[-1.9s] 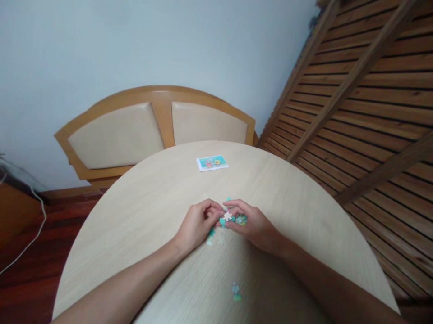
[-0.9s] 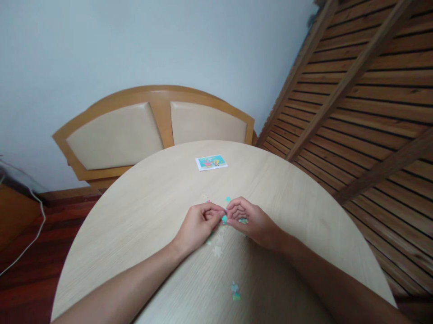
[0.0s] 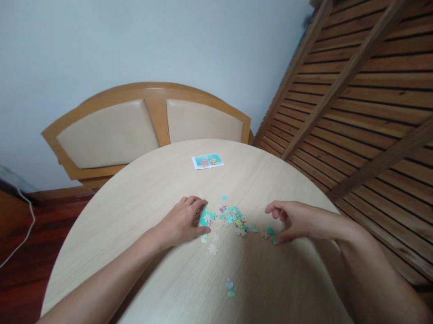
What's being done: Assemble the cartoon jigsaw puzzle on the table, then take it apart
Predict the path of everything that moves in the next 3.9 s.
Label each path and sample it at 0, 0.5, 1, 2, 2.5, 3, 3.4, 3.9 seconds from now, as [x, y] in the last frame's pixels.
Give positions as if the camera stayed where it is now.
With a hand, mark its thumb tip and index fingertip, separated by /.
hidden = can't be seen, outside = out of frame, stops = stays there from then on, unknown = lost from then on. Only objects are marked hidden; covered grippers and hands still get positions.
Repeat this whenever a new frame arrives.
pile of jigsaw puzzle pieces: [231, 221] [229, 219] [229, 219] [229, 220] [226, 220] [225, 219] [223, 219] [221, 220]
left hand: [209, 227]/[209, 206] [209, 223]/[208, 206] [216, 219]/[210, 206] [217, 219]/[214, 210] [216, 219]/[216, 211] [214, 220]/[221, 209] [213, 209]/[216, 204] [215, 220]/[216, 213]
right hand: [277, 239]/[267, 218] [266, 239]/[260, 227] [263, 237]/[257, 225] [253, 232]/[246, 221] [241, 221]/[235, 218] [222, 224]/[221, 215] [227, 209]/[222, 207] [222, 223]/[222, 217]

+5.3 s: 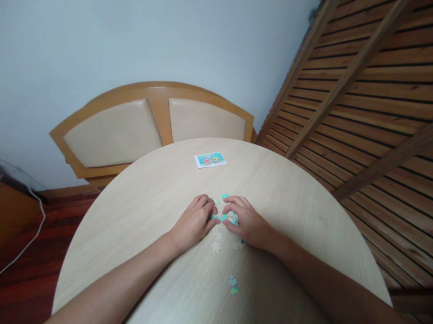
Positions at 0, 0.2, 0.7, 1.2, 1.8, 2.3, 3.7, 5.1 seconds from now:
pile of jigsaw puzzle pieces: [224, 219] [222, 219] [214, 216] [216, 221] [220, 218] [229, 220] stops
left hand: [219, 220]/[218, 216] [212, 216]/[212, 214] [201, 225]/[202, 221] [205, 225]/[207, 225] [202, 211]/[204, 204] [201, 200]/[201, 201] [204, 204]/[206, 200] [202, 197]/[204, 197]
right hand: [226, 220]/[224, 215] [227, 216]/[227, 212] [216, 234]/[212, 223] [218, 230]/[217, 223] [222, 230]/[217, 208] [243, 203]/[236, 200] [246, 207]/[241, 205] [235, 218]/[231, 205]

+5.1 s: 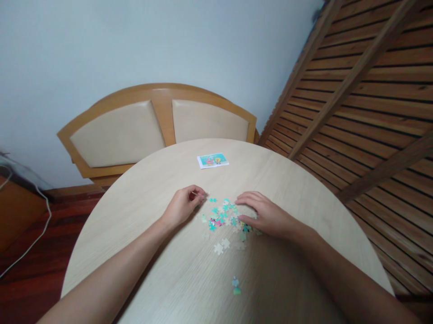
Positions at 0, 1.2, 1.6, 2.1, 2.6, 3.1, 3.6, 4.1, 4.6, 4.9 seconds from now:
pile of jigsaw puzzle pieces: [229, 220] [237, 222] [238, 221] [239, 220] [238, 221] [236, 224] [233, 222] [228, 228] [178, 198] [177, 194]
left hand: [205, 197]/[206, 197] [237, 241]/[240, 228] [236, 238]/[235, 231] [237, 240]/[242, 230] [236, 239]/[244, 226] [225, 226]/[229, 219] [225, 216]/[226, 201] [227, 209]/[230, 199] [172, 169]/[181, 173] [168, 168]/[178, 174]
right hand: [238, 219]/[234, 206] [248, 237]/[243, 221] [249, 238]/[244, 222] [249, 235]/[249, 224] [245, 232]/[244, 223] [248, 215]/[242, 214] [247, 258]/[239, 206] [212, 254]/[225, 203] [166, 213]/[177, 188] [177, 201]/[184, 181]

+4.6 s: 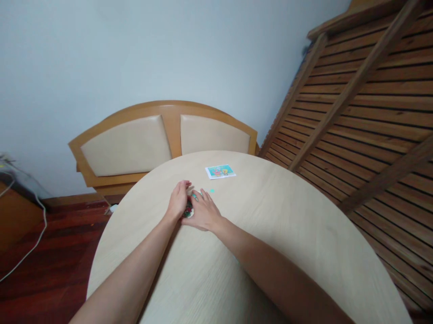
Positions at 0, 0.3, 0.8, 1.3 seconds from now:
pile of jigsaw puzzle pieces: [189, 208] [188, 204] [193, 205] [182, 202]
left hand: [185, 180]/[191, 184] [180, 179]/[187, 184] [184, 179]/[193, 184] [172, 175]/[183, 182]
right hand: [179, 223]/[188, 198] [191, 211]/[195, 192] [201, 241]/[206, 196] [173, 214]/[178, 188]

